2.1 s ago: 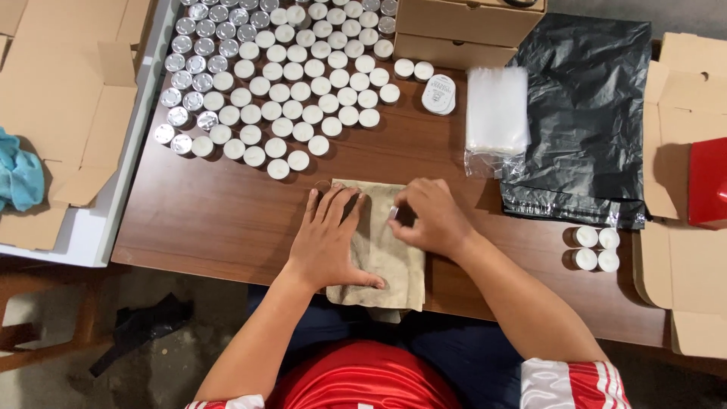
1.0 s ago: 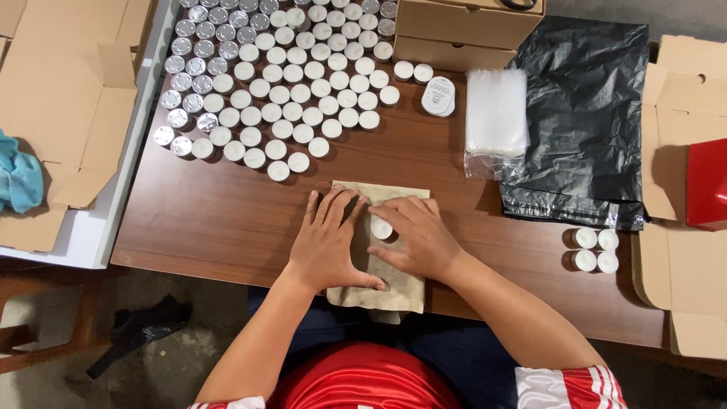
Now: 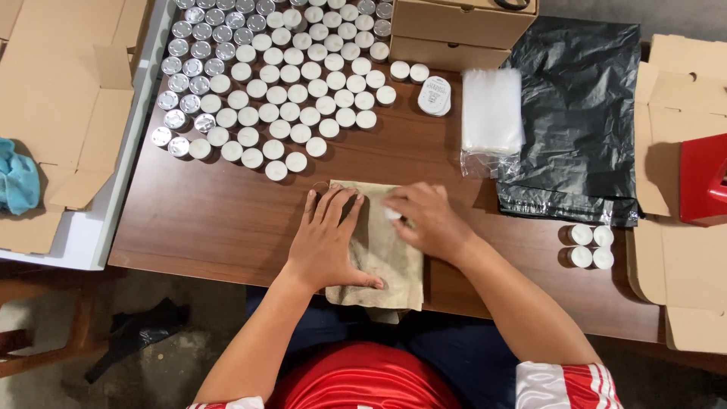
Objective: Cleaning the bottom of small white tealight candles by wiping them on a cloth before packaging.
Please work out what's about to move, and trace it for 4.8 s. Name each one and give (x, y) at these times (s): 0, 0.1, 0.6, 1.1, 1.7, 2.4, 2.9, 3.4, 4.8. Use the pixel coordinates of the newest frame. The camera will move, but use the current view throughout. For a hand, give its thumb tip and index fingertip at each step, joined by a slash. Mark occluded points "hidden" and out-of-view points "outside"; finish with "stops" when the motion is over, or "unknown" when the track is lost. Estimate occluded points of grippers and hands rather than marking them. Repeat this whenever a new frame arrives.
white tealight candle in metal cup: (393, 211) (384, 231) (374, 257) (375, 248) (373, 259) (395, 205) (379, 238) (389, 220) (374, 262)
right hand: (389, 221)/(383, 205) (387, 241)/(367, 223) (372, 271)/(365, 249) (382, 260)/(367, 244) (371, 272)/(364, 252) (397, 217)/(389, 199) (373, 255)/(370, 228) (394, 232)/(378, 212) (375, 274)/(363, 256)

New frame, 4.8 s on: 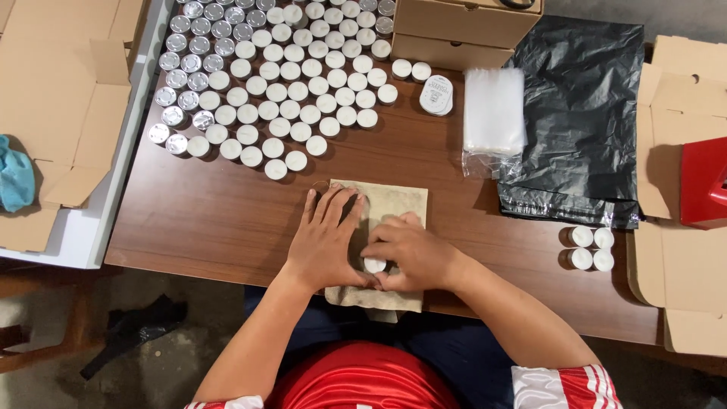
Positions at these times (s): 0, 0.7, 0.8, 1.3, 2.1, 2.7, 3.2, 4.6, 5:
white tealight candle in metal cup: (375, 262) (389, 228) (389, 229) (383, 242) (377, 250) (384, 224) (378, 238) (380, 237) (381, 249)
right hand: (375, 275)/(364, 256) (389, 236)/(371, 220) (392, 252)/(363, 223) (374, 255)/(372, 236) (374, 262)/(367, 244) (390, 234)/(377, 220) (374, 250)/(372, 232) (379, 249)/(373, 234) (373, 262)/(371, 243)

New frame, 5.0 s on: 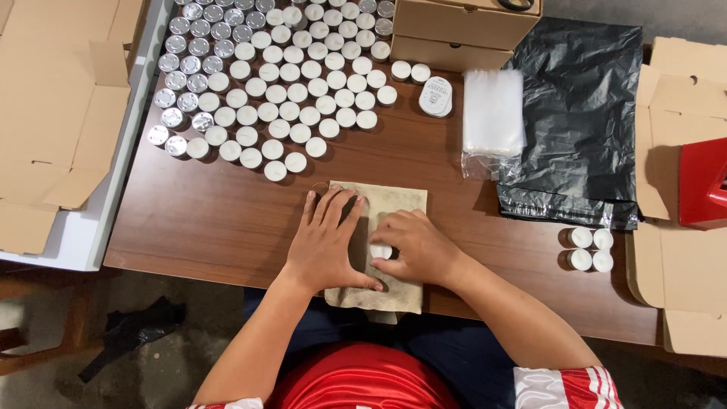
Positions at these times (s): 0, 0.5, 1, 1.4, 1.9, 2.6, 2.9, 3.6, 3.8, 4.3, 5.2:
white tealight candle in metal cup: (381, 250) (396, 202) (388, 239) (380, 240) (378, 244) (390, 207) (383, 229) (388, 222) (394, 205) (393, 204) (382, 231)
right hand: (372, 263)/(370, 244) (395, 211)/(386, 196) (376, 250)/(387, 228) (380, 253)/(375, 233) (387, 259)/(363, 226) (384, 217)/(392, 198) (383, 241)/(376, 220) (383, 237)/(381, 213) (390, 215)/(386, 196) (389, 217)/(388, 197) (383, 244)/(380, 222)

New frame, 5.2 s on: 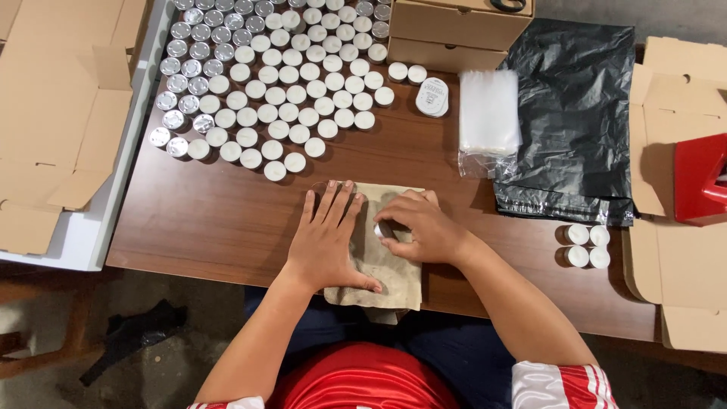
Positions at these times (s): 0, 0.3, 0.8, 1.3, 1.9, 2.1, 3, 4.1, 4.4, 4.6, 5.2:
white tealight candle in metal cup: (381, 229) (375, 247) (412, 216) (381, 227) (372, 242) (376, 232) (376, 230) (378, 241) (375, 253) (383, 227) (377, 251)
right hand: (381, 242)/(378, 221) (377, 262)/(373, 238) (420, 230)/(405, 197) (379, 244)/(377, 220) (366, 254)/(363, 238) (371, 246)/(367, 226) (386, 245)/(366, 217) (386, 256)/(371, 225) (373, 267)/(372, 243) (378, 241)/(377, 217) (374, 263)/(362, 242)

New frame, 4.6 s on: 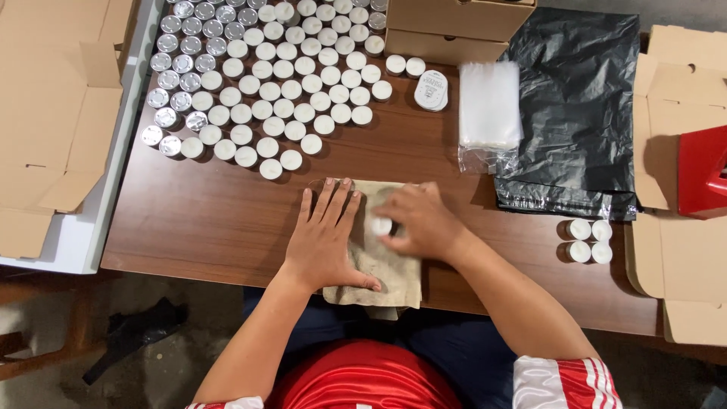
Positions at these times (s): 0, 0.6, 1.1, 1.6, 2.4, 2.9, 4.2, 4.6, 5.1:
white tealight candle in metal cup: (382, 225) (376, 249) (382, 208) (375, 244) (378, 241) (388, 201) (376, 239) (372, 256) (380, 222)
right hand: (376, 239)/(375, 214) (373, 262)/(361, 241) (374, 234)/(371, 197) (376, 258)/(369, 235) (377, 261)/(365, 239) (385, 209)/(376, 191) (384, 253)/(363, 232) (374, 274)/(374, 250) (374, 241)/(376, 212)

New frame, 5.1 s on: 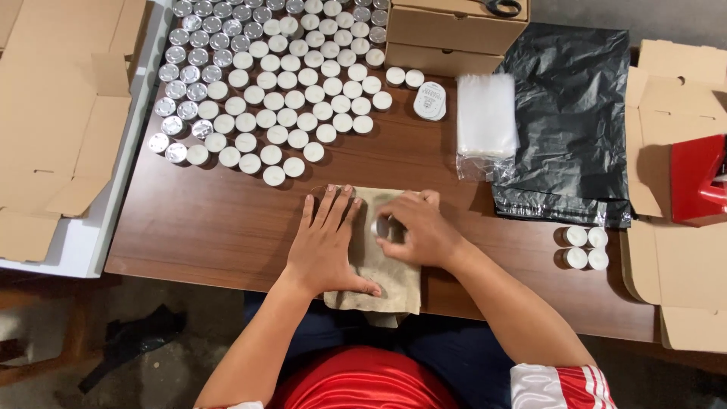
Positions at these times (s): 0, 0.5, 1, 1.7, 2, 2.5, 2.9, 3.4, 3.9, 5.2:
white tealight candle in metal cup: (381, 227) (387, 206) (377, 236) (389, 213) (374, 246) (378, 239) (382, 219) (376, 253) (385, 214) (380, 236)
right hand: (375, 246)/(377, 218) (385, 217)/(389, 198) (377, 253)/(376, 228) (384, 228)/(388, 207) (373, 261)/(373, 240) (372, 251)/(374, 231) (378, 229)/(379, 215) (372, 271)/(371, 242) (379, 227)/(383, 206) (372, 248)/(375, 225)

